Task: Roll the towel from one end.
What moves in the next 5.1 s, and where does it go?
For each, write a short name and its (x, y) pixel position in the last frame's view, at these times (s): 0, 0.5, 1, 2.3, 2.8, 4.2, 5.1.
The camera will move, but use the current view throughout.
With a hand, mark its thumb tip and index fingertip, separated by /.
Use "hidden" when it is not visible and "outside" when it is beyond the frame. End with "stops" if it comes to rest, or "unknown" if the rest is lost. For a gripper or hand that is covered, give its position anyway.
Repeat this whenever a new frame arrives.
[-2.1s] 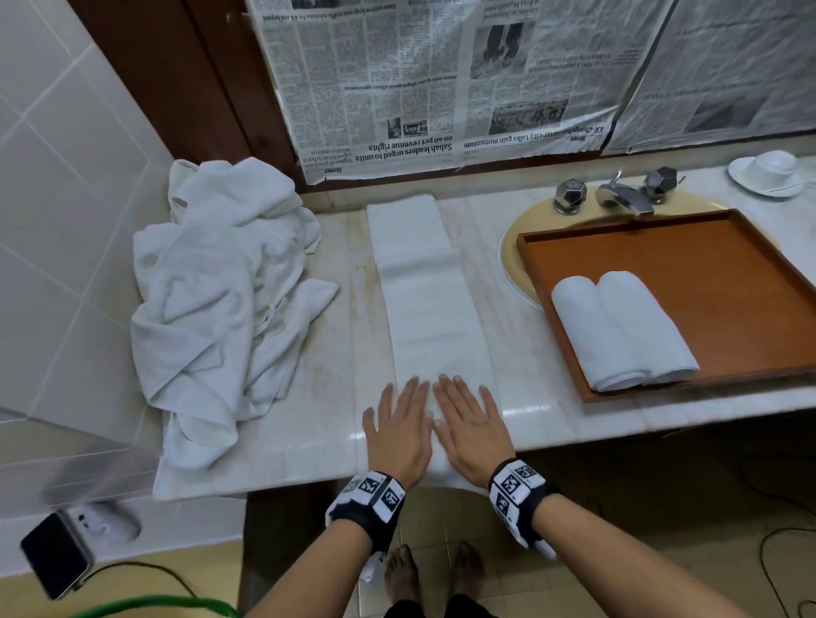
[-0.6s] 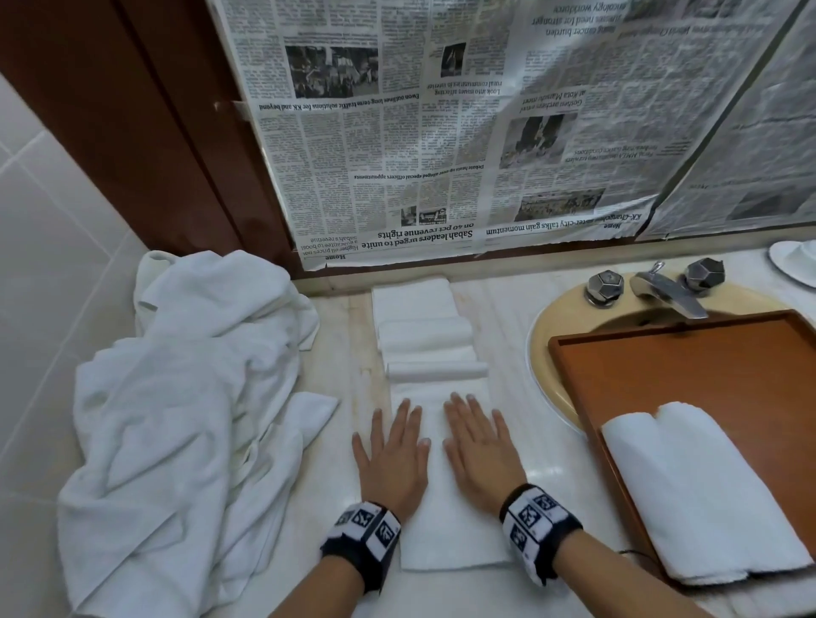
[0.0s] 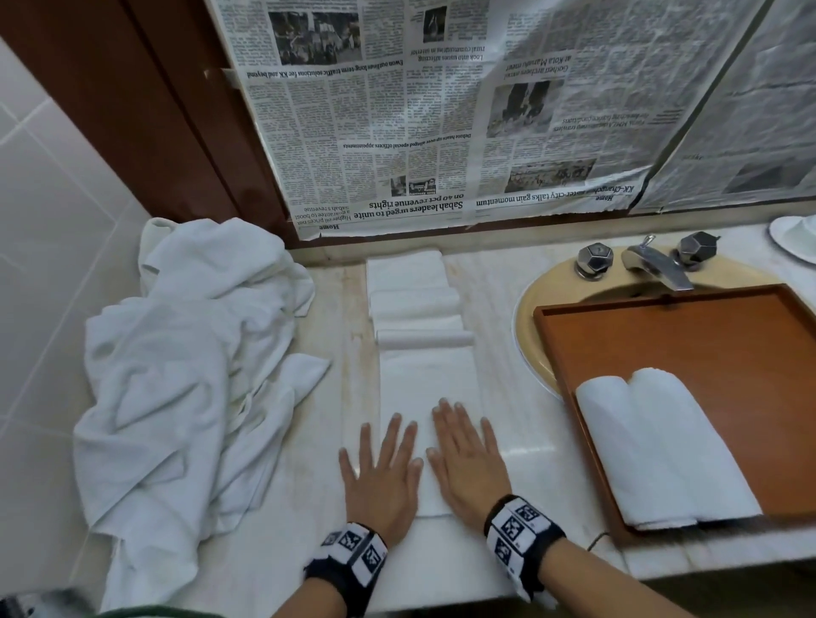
white hand towel: (426, 380) (429, 386) (433, 395) (429, 395) (431, 394) (430, 396) (429, 402)
left hand: (416, 458)/(410, 420) (409, 471)/(398, 433) (432, 528)/(425, 499) (415, 483)/(406, 480) (420, 512)/(415, 501) (401, 483)/(403, 471) (411, 488)/(402, 472)
right hand: (435, 450)/(439, 420) (466, 463)/(467, 425) (486, 532)/(483, 509) (490, 489)/(481, 480) (484, 497)/(482, 495) (476, 486)/(478, 476) (479, 477)/(481, 475)

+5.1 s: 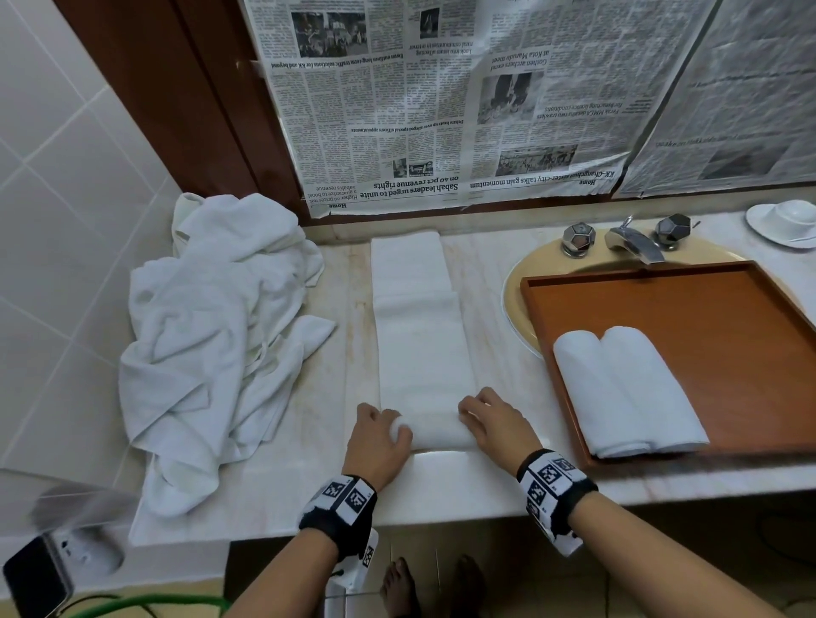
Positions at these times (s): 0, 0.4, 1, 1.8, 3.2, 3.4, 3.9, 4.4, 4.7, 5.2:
white hand towel: (422, 352) (421, 353) (422, 358) (423, 361) (425, 366) (428, 370) (426, 375) (424, 384) stops
left hand: (404, 424)/(397, 414) (396, 427)/(394, 422) (418, 442)/(407, 426) (423, 448)/(405, 423) (429, 426)/(415, 392) (434, 436)/(422, 405) (431, 447)/(418, 404) (423, 445)/(416, 409) (426, 439)/(418, 408) (431, 439)/(414, 400)
right hand: (463, 415)/(466, 415) (480, 469)/(472, 445) (470, 424)/(473, 424) (454, 429)/(449, 408) (453, 436)/(446, 407) (444, 427)/(445, 420) (453, 451)/(452, 421) (435, 446)/(440, 414) (440, 422)/(443, 410) (434, 437)/(442, 416)

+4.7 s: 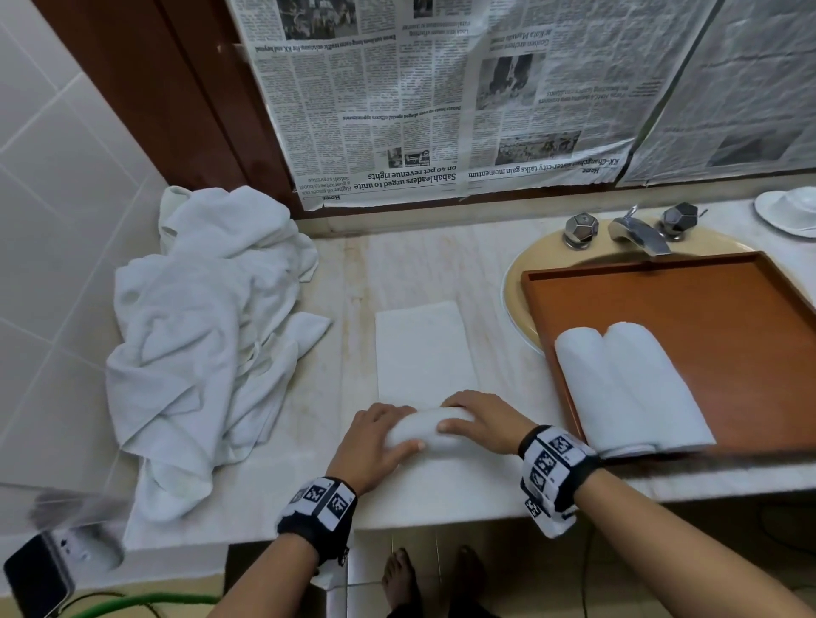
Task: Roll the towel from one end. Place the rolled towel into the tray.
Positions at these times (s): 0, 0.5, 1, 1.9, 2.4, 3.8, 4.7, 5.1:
white hand towel: (425, 385) (425, 386) (429, 402) (426, 406) (429, 416) (430, 410) (549, 416) (671, 362)
left hand: (423, 441)/(415, 408) (428, 441)/(412, 399) (418, 427)/(413, 410) (421, 448)/(411, 408) (423, 442)/(413, 408) (428, 439)/(419, 389) (556, 419)/(539, 393) (691, 332)/(676, 312)
right hand: (438, 423)/(441, 409) (431, 439)/(440, 416) (436, 466)/(446, 423) (435, 436)/(445, 420) (432, 440)/(443, 423) (433, 433)/(451, 408) (575, 441)/(581, 406) (753, 378)/(752, 358)

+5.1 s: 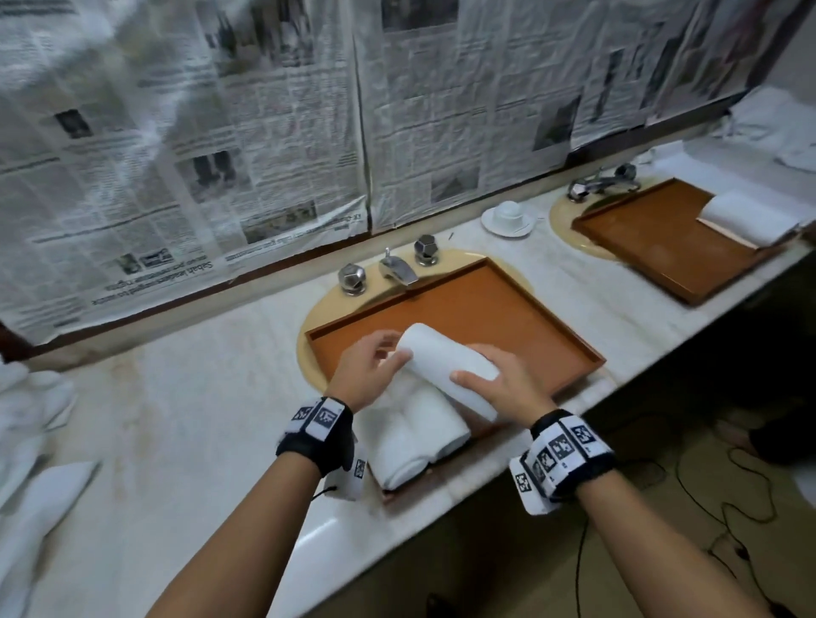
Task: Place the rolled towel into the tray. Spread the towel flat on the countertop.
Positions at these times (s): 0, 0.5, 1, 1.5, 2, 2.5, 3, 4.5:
white hand towel: (447, 368) (441, 383) (449, 384) (450, 382) (473, 372) stops
white hand towel with small label: (18, 471) (18, 471) (18, 471) (18, 471) (18, 471) (18, 471) outside (130, 597)
left hand: (410, 351)/(403, 337) (429, 392)/(408, 361) (430, 391)/(409, 361) (411, 384)/(393, 355) (271, 435)/(248, 405) outside outside outside
right hand: (454, 374)/(461, 355) (452, 383)/(463, 377) (453, 395)/(468, 385) (450, 384)/(468, 354) (311, 424)/(330, 373) outside/(43, 487) outside (240, 525)/(245, 494)

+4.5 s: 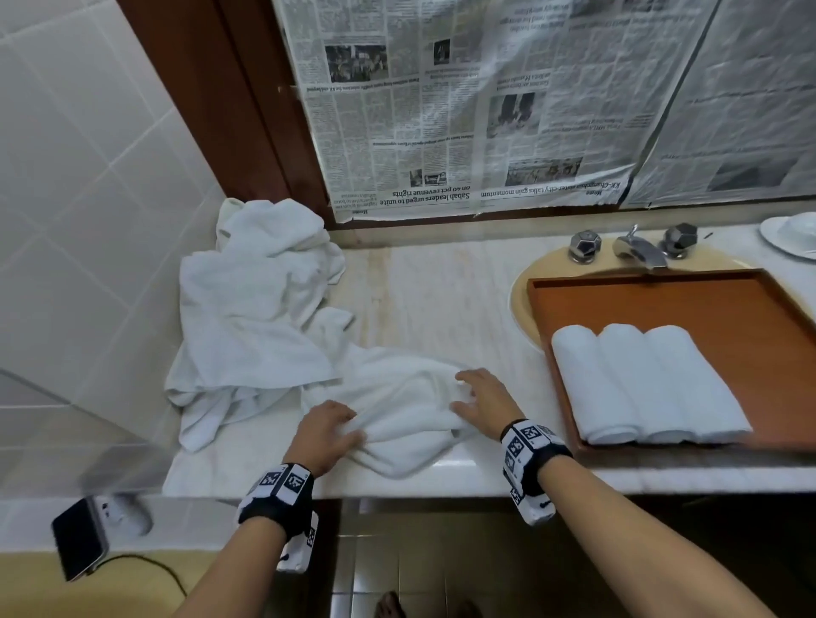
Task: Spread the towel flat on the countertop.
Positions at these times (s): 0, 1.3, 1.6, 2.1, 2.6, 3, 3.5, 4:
white hand towel with small label: (393, 405) (400, 486) (397, 526) (413, 445) (382, 415) (390, 414) (428, 318) (432, 303)
left hand: (367, 437)/(360, 427) (364, 424)/(359, 428) (388, 466)/(378, 469) (299, 313)/(302, 304) (259, 221)/(260, 230) (299, 267)/(292, 274) (346, 235)/(347, 241) (365, 266)/(359, 249)
right hand: (451, 404)/(455, 385) (463, 416)/(472, 434) (476, 428)/(501, 446) (534, 286)/(563, 309) (549, 211)/(557, 236) (524, 259)/(543, 281) (492, 225)/(497, 229) (478, 255)/(486, 249)

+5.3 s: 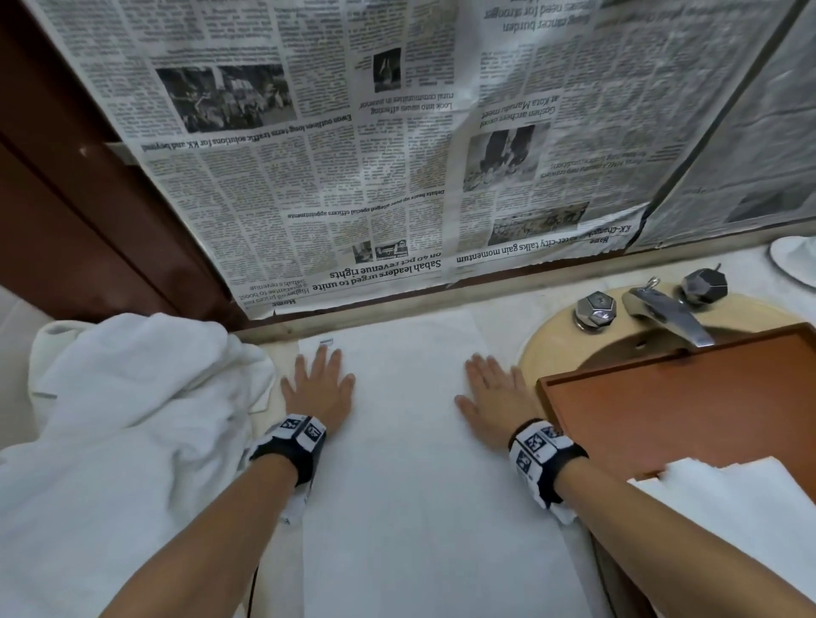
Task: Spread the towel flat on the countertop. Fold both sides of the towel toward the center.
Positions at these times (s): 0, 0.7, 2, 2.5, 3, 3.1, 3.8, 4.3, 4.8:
white hand towel with small label: (427, 471) (429, 460) (414, 478) (360, 470) (353, 472) (352, 477) (420, 517) (422, 540) (414, 567)
left hand: (348, 376)/(336, 351) (423, 357)/(415, 341) (442, 342)/(445, 346) (308, 385)/(308, 398) (294, 369)/(296, 368) (295, 369)/(291, 368) (348, 400)/(345, 395) (362, 446)/(351, 463) (354, 455)/(347, 469)
right hand: (462, 395)/(472, 360) (495, 390)/(494, 386) (483, 437)/(482, 441) (323, 471)/(322, 478) (302, 478)/(315, 476) (317, 480)/(329, 469) (435, 465)/(436, 447) (441, 585)/(446, 585) outside

